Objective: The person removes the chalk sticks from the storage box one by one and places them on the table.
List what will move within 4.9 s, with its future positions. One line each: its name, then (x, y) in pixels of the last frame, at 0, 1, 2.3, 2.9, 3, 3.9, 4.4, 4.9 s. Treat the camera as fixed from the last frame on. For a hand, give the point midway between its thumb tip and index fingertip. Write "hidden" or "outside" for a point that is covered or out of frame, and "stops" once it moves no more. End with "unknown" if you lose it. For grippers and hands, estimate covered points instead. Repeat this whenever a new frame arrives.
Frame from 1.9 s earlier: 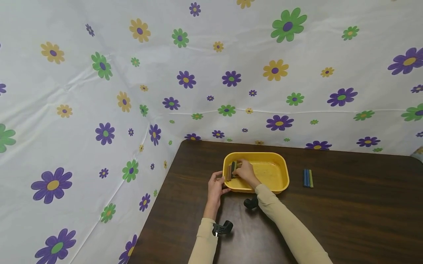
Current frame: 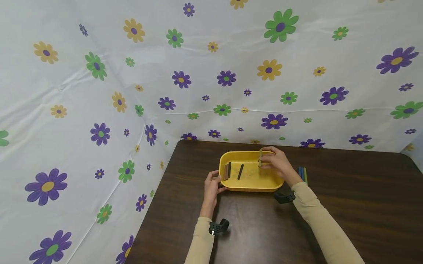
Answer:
yellow-green chalk stick: (260, 159) (283, 159) (301, 165) (311, 173) (310, 174) stops
right hand: (262, 154) (285, 155) (303, 161) (313, 168) (314, 169) (318, 168) (309, 163) (292, 157)

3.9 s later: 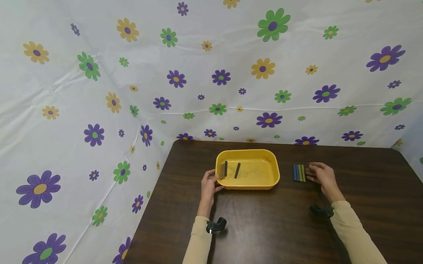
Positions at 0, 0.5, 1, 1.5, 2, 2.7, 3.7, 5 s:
right hand: (312, 165) (304, 160) (287, 154) (269, 155) (254, 158) (243, 163) (234, 166) (230, 166)

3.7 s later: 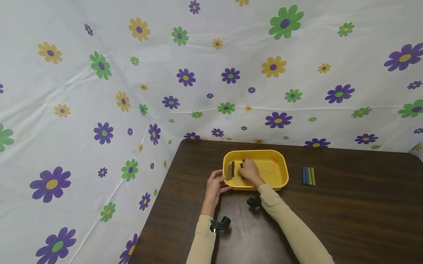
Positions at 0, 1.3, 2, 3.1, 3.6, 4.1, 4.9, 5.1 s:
dark green chalk stick: (242, 170) (238, 169) (253, 165) (281, 159) (293, 162) (306, 165) (319, 173) (318, 175)
right hand: (241, 167) (237, 167) (254, 161) (284, 153) (296, 155) (308, 158) (323, 168) (325, 170)

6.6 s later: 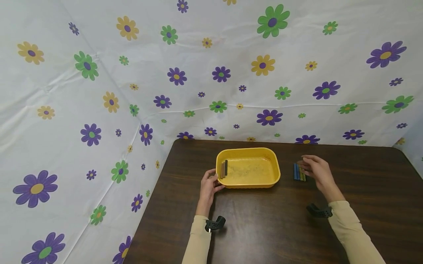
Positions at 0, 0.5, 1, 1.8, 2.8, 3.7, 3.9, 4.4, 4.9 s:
right hand: (304, 157) (291, 154) (279, 154) (260, 156) (243, 160) (231, 164) (230, 163) (227, 161) (224, 164)

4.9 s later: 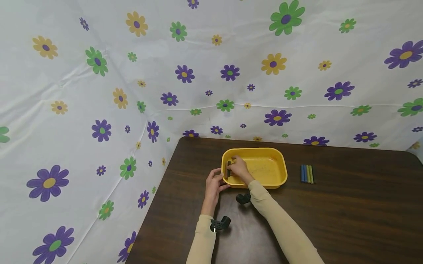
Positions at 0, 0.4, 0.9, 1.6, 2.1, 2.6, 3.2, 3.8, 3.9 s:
dark green chalk stick: (229, 168) (229, 168) (229, 168) (232, 164) (244, 158) (261, 153) (284, 153) (301, 157) (303, 159)
right hand: (230, 163) (229, 166) (231, 166) (233, 161) (244, 154) (264, 145) (288, 144) (305, 148) (305, 149)

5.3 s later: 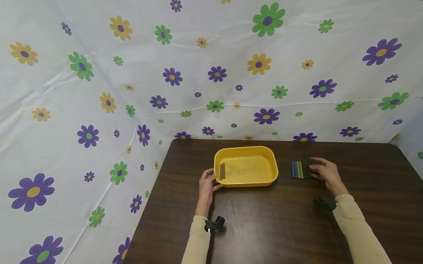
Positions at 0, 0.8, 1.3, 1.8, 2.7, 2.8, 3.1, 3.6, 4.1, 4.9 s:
right hand: (314, 162) (316, 162) (308, 158) (290, 153) (260, 147) (258, 147) (249, 150) (239, 153) (235, 160) (226, 165)

